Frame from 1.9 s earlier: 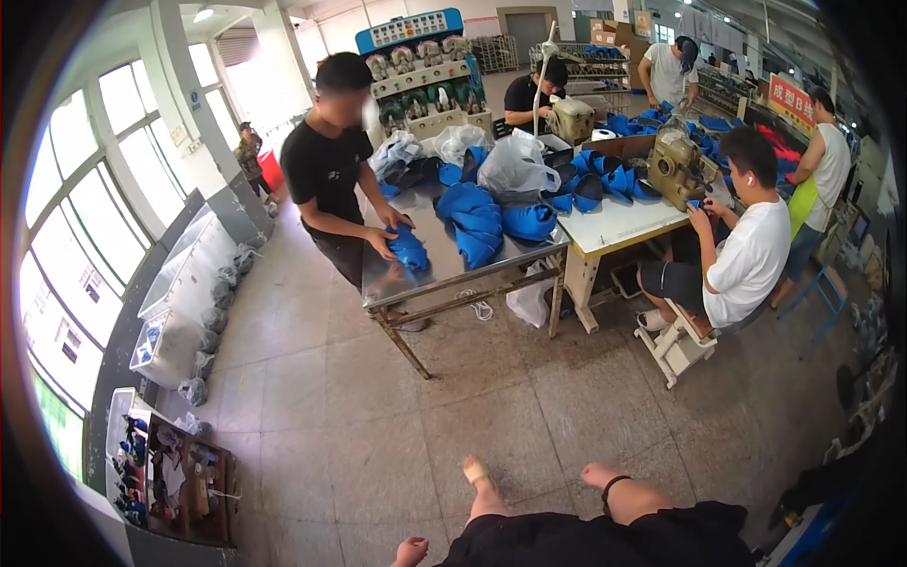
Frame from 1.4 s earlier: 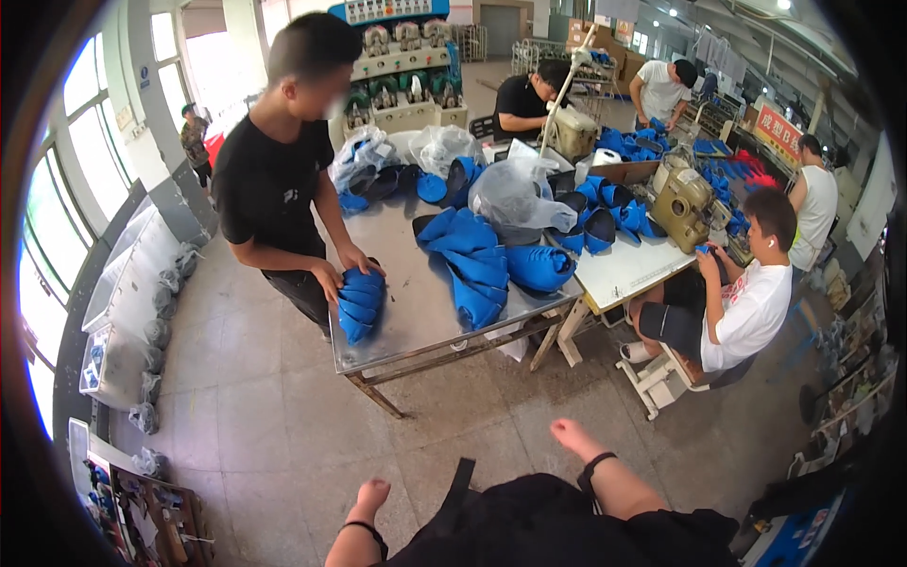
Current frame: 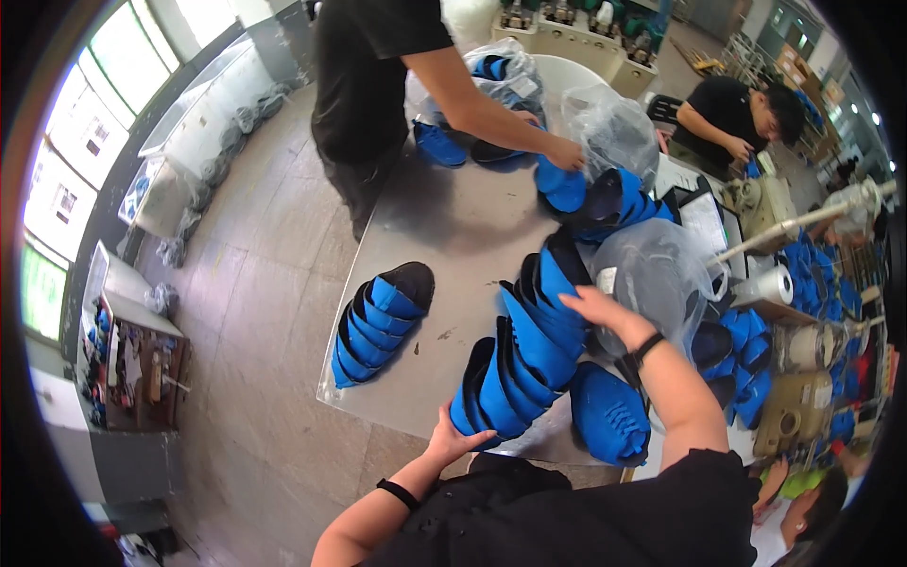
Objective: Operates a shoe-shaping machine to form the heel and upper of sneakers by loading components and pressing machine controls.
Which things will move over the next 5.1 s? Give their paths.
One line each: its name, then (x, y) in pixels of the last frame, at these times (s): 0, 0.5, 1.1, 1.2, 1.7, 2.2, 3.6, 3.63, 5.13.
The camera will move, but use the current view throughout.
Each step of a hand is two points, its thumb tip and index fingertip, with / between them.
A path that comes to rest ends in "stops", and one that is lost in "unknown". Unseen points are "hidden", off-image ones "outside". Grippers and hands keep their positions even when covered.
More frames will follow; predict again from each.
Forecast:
stack of blue shoe uppers: (524, 347) (502, 394) (347, 540) (338, 547) outside outside hidden hidden hidden
left hand: (492, 436)/(449, 399) (483, 442)/(447, 403) (347, 565)/(334, 542) outside/(328, 557) outside outside unknown
right hand: (555, 302)/(561, 298) (502, 354)/(500, 345) (380, 499)/(349, 489) (369, 500)/(336, 504) outside outside unknown

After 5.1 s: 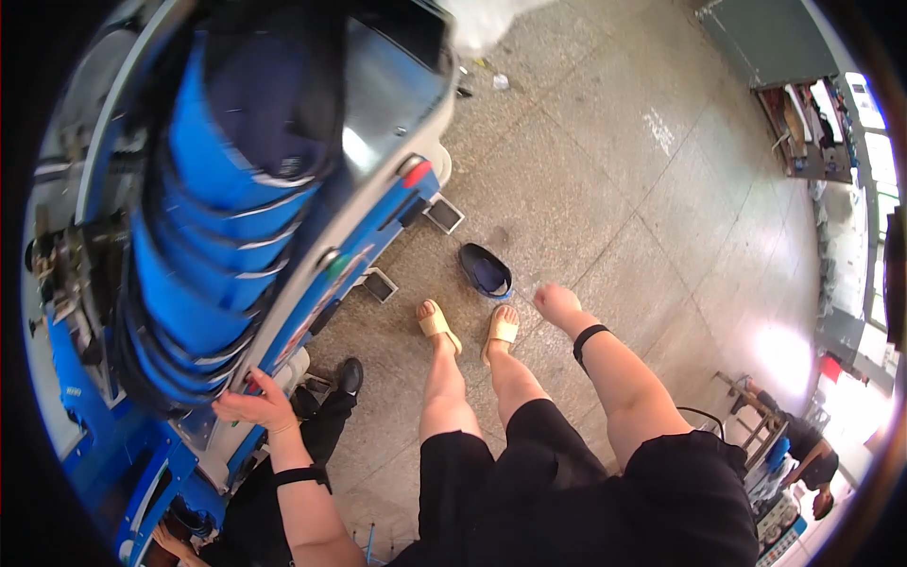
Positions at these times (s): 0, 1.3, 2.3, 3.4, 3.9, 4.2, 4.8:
blue shoe upper: (485, 271) (518, 302) (397, 162) (333, 41) (286, 144) stops
left hand: (251, 364)/(223, 380) (286, 392)/(240, 386) (375, 334)/(324, 218) (354, 199)/(335, 171) (495, 444)/(490, 442) (552, 458)/(544, 460) (589, 454)/(592, 449)
right hand: (538, 299)/(541, 299) (608, 358)/(592, 325) (480, 414)/(514, 402) (374, 131)/(358, 90) (432, 413)/(424, 416) (480, 432)/(474, 432) (463, 460)/(461, 456)

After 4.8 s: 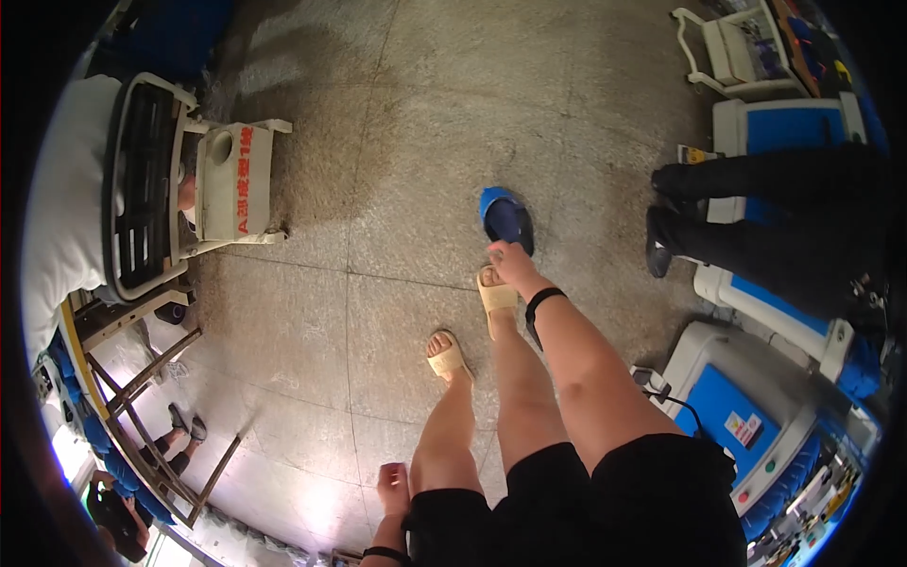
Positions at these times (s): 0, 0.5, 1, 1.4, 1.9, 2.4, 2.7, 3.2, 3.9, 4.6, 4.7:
blue shoe upper: (505, 221) (503, 206) (677, 367) (739, 505) outside (692, 557) outside stops
left hand: (405, 468)/(401, 465) (373, 441)/(372, 440) (602, 484)/(608, 441) (686, 548)/(701, 527) outside (730, 534)/(729, 528) (782, 498)/(788, 493) (798, 457)/(806, 437) (805, 492)/(804, 487) (811, 485)/(805, 485) (812, 482)/(806, 482)
right hand: (494, 257)/(493, 249) (520, 198)/(510, 200) (700, 440)/(688, 424) outside outside outside outside (763, 536)/(768, 538) unknown

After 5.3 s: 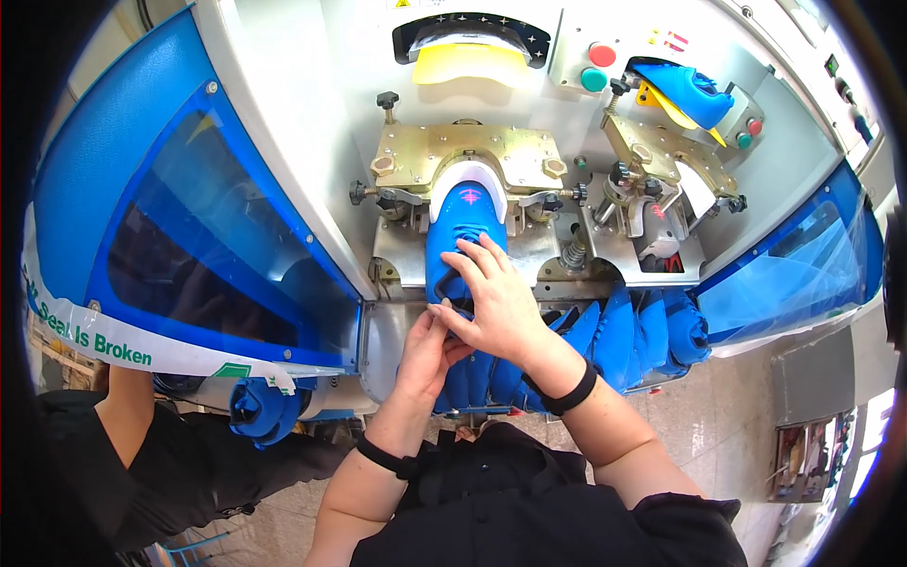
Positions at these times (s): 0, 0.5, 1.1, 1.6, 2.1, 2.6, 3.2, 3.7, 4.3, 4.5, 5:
blue shoe upper: (466, 241) (467, 245) (465, 257) (470, 263) stops
blue shoe upper: (687, 94) (687, 94) (687, 94) (687, 94) (687, 94) (687, 94) (687, 94) (687, 94) (703, 151) (704, 264) (684, 259)
blue shoe upper: (423, 350) (423, 350) (423, 350) (389, 371) (396, 310) (424, 185) (464, 41) stops
left hand: (441, 303)/(455, 305) (442, 301)/(458, 305) (399, 319)/(398, 323) (401, 395)/(378, 399) (422, 413)/(402, 414) (436, 331)/(394, 328) (399, 412)/(350, 403) (418, 408)/(375, 390) (575, 377)/(574, 363) (617, 363)/(618, 353) (652, 292)/(641, 297)

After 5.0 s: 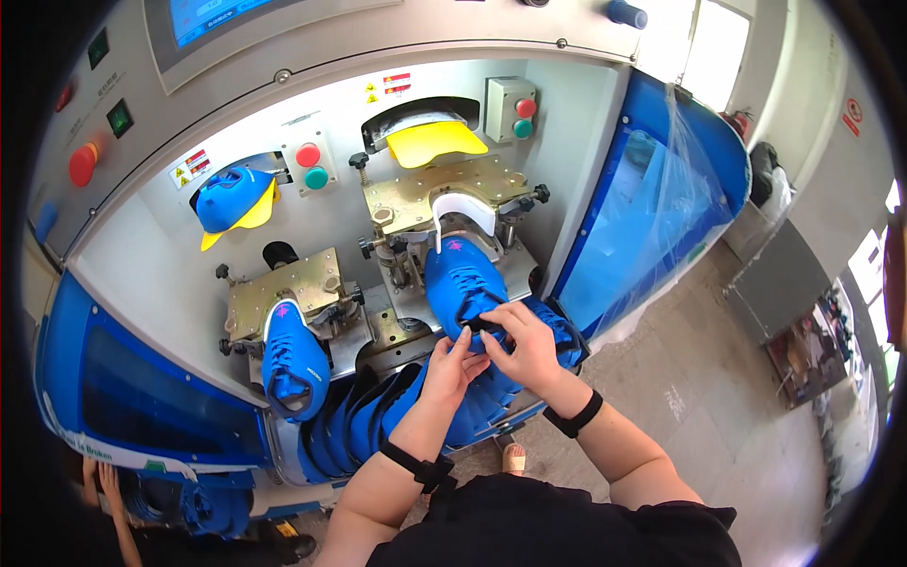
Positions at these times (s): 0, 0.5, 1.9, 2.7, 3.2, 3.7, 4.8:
blue shoe upper: hidden hidden (504, 374) (512, 373) (537, 362) (444, 325) (430, 122)
left hand: (466, 328)/(468, 334) (472, 328)/(475, 332) (472, 330)/(480, 337) (491, 419)/(492, 388) (500, 439)/(491, 400) (403, 314)/(417, 295) (314, 426)/(343, 412)
right hand: (484, 338)/(486, 315) (469, 313)/(458, 283) (461, 305)/(453, 275) (532, 361)/(533, 371) (612, 348)/(586, 349) (509, 395)/(514, 357) (489, 167)/(493, 157)

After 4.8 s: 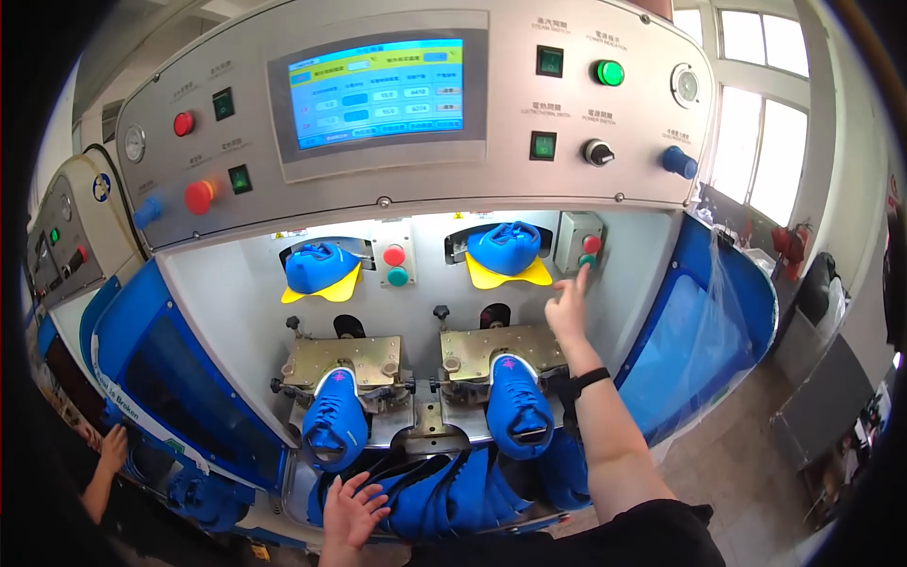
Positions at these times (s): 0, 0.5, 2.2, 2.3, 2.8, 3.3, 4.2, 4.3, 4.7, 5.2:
left hand: (336, 476)/(367, 475) (381, 472)/(405, 480) (310, 482)/(302, 485) (326, 486)/(316, 489) (337, 479)/(322, 479) (321, 483)/(307, 476) (316, 456)/(329, 453) (325, 449)/(337, 450) (329, 448)/(342, 447) (315, 438)/(334, 441)
right hand: (553, 294)/(558, 285) (589, 413)/(589, 411) (479, 511)/(478, 492) (487, 507)/(480, 492) (489, 507)/(494, 481) (470, 496)/(473, 493) (343, 471)/(345, 459) (349, 476)/(348, 462) (352, 482)/(347, 466) (341, 474)/(334, 451)

